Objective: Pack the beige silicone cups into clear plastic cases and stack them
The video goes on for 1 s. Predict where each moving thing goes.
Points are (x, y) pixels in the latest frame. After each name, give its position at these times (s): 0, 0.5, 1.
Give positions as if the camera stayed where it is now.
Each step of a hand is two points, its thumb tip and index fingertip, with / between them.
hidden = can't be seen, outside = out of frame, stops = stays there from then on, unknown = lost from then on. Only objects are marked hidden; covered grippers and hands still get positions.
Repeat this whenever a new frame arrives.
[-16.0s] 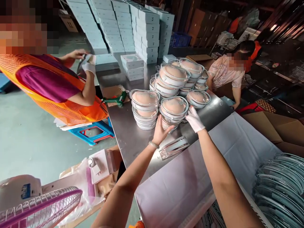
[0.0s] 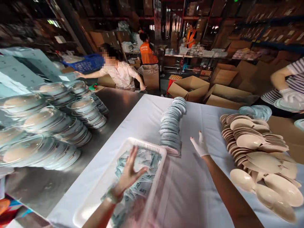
left hand: (145, 163)/(137, 145) (163, 110)/(160, 107) (172, 114)/(168, 110)
right hand: (190, 135)/(198, 130) (182, 100)/(187, 96) (172, 101)/(176, 98)

